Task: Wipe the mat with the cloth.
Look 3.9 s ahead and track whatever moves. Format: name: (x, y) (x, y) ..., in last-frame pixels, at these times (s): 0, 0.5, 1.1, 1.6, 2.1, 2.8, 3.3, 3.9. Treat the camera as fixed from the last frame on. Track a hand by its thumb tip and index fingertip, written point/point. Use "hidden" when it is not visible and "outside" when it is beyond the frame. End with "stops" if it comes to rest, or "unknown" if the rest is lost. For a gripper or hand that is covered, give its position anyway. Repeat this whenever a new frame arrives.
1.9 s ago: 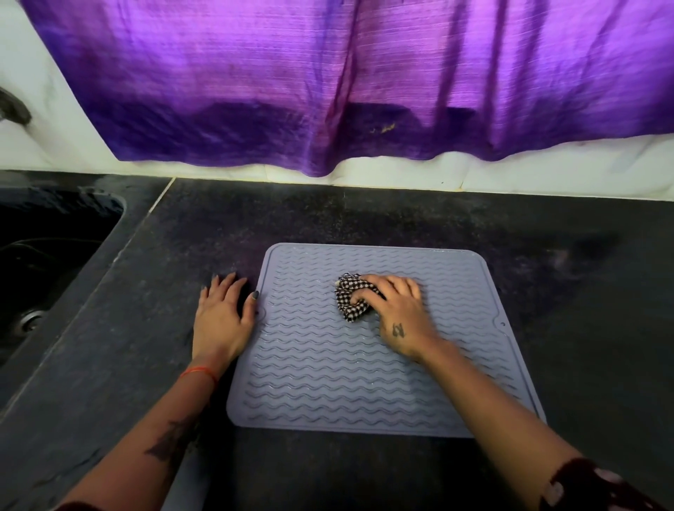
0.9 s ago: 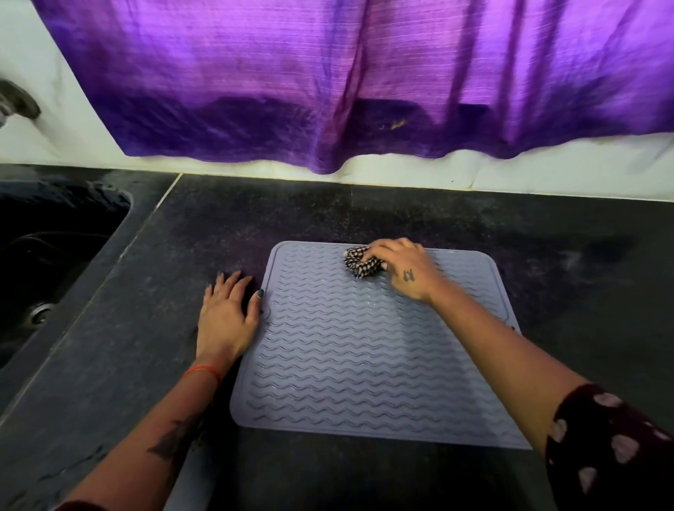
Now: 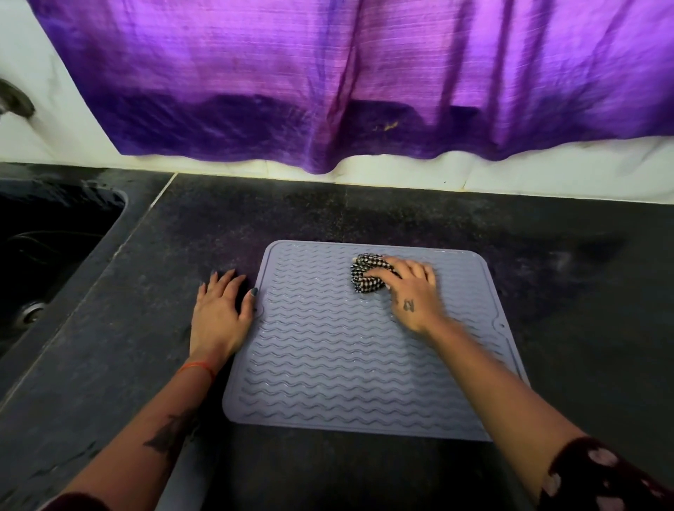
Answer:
black and white checkered cloth: (371, 273) (376, 285) (385, 334) (389, 359) (402, 413) (439, 416) (432, 362) (422, 306)
left hand: (251, 292)/(242, 278) (251, 293)/(241, 279) (257, 295)/(241, 279) (265, 297)/(241, 278) (277, 287)/(264, 261) (306, 294)/(293, 269) stops
right hand: (398, 290)/(366, 267) (400, 301)/(370, 279) (414, 353)/(378, 332) (413, 371)/(382, 357) (426, 430)/(396, 415) (470, 435)/(437, 416) (464, 376)/(429, 362) (454, 330)/(421, 308)

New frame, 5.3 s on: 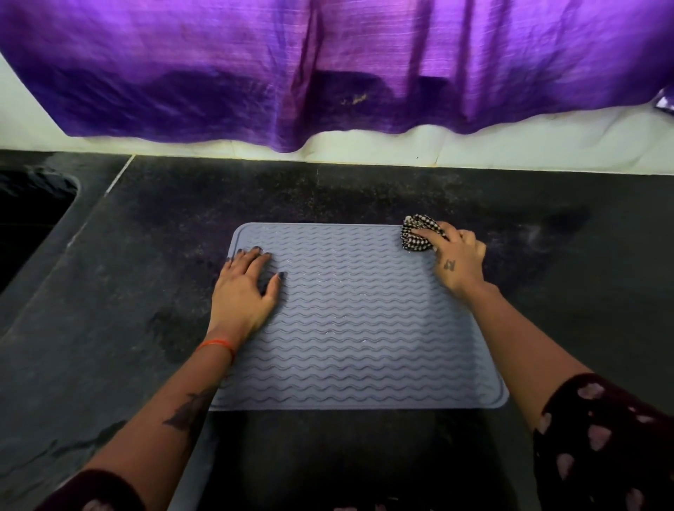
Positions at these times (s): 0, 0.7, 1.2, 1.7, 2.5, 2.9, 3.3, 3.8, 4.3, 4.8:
black and white checkered cloth: (420, 233) (426, 262) (434, 288) (440, 328) (412, 353) (339, 370) (286, 374) (210, 393) (219, 329) (233, 302)
left hand: (278, 276)/(266, 254) (276, 276)/(265, 254) (277, 275)/(265, 253) (278, 276)/(265, 254) (264, 279)/(263, 259) (240, 279)/(248, 253) (231, 282)/(231, 260) (218, 284)/(231, 265) (211, 280)/(226, 256) (208, 274)/(219, 249)
right hand: (447, 252)/(416, 230) (451, 284)/(422, 260) (461, 309)/(429, 286) (466, 362)/(436, 332) (429, 386)/(407, 356) (352, 408)/(330, 369) (308, 402)/(278, 370) (232, 415)/(192, 393) (247, 357)/(204, 332) (258, 310)/(220, 298)

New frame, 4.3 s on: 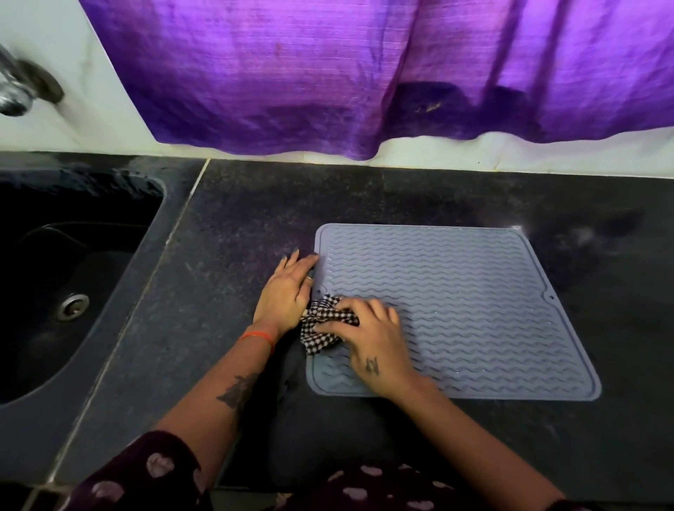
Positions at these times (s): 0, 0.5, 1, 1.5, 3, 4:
black and white checkered cloth: (325, 322) (331, 298) (331, 259) (330, 241) (400, 275) (369, 294)
right hand: (350, 349)/(314, 325) (354, 305)/(320, 293) (355, 268)/(322, 249) (348, 253)/(320, 232) (401, 254)/(381, 265) (374, 311)/(371, 293)

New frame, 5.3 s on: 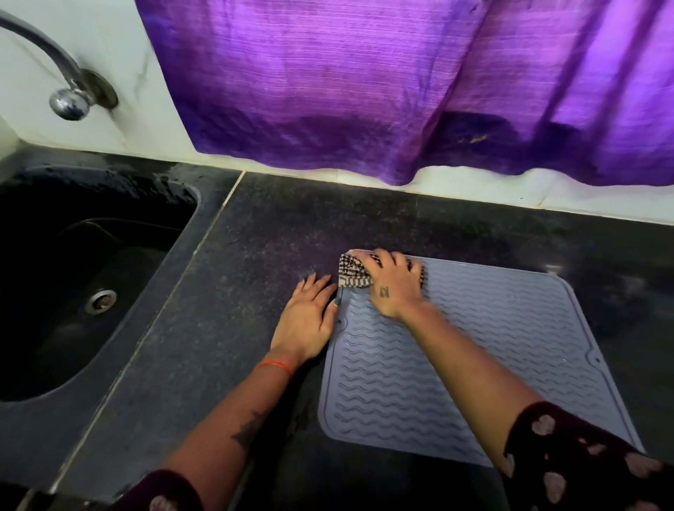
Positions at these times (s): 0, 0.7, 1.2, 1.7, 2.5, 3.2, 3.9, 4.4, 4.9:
black and white checkered cloth: (361, 270) (369, 263) (368, 270) (360, 305) (352, 364) (348, 422) (426, 438) (434, 395) (437, 355)
left hand: (336, 299)/(334, 280) (335, 299)/(335, 280) (335, 300)/(335, 281) (335, 297)/(335, 279) (334, 301)/(334, 282) (336, 306)/(332, 286) (343, 308)/(334, 283) (389, 309)/(381, 280) (391, 309)/(382, 281)
right hand: (371, 285)/(353, 248) (373, 269)/(361, 249) (378, 271)/(357, 256) (369, 310)/(353, 287) (367, 382)/(340, 353) (369, 433)/(338, 406) (449, 446)/(422, 417) (453, 407)/(429, 380) (455, 359)/(431, 338)

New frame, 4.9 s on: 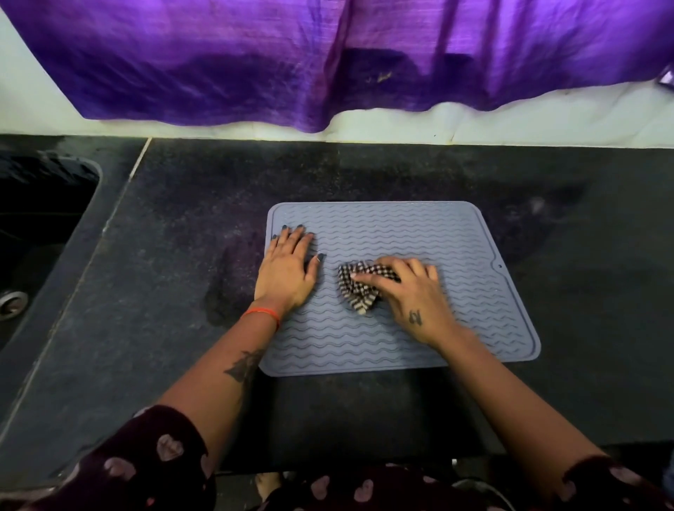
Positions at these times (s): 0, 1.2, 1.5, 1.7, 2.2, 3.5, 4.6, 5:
black and white checkered cloth: (364, 286) (362, 234) (364, 218) (371, 204) (393, 208) (392, 263) (397, 269) (400, 287)
right hand: (380, 286)/(357, 271) (378, 239)/(354, 223) (379, 223)/(357, 207) (387, 205)/(366, 192) (406, 215)/(391, 197) (410, 269)/(385, 249) (406, 273)/(393, 249) (409, 293)/(395, 266)

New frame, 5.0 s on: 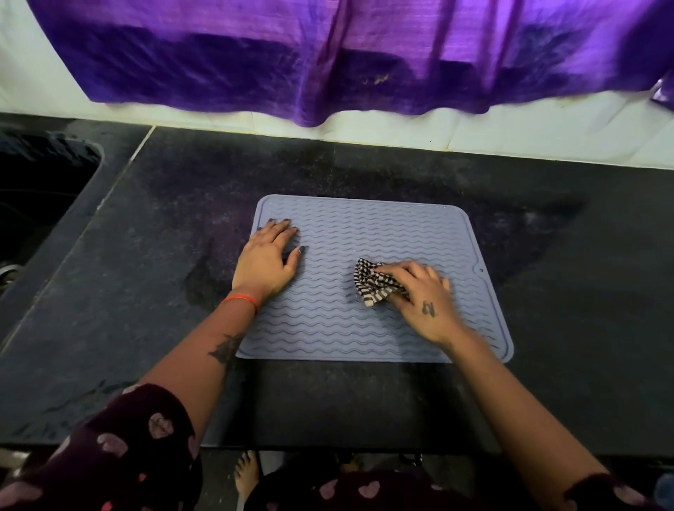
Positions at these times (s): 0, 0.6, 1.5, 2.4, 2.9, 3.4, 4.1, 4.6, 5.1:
black and white checkered cloth: (377, 281) (368, 329) (410, 311) (405, 243) (403, 227) (404, 215) (433, 208) (456, 225) (455, 242)
right hand: (386, 288)/(374, 261) (390, 343)/(367, 315) (426, 323)/(407, 299) (423, 251)/(405, 228) (418, 237)/(404, 213) (418, 225)/(404, 205) (445, 220)/(440, 201) (459, 245)/(468, 225) (455, 255)/(470, 234)

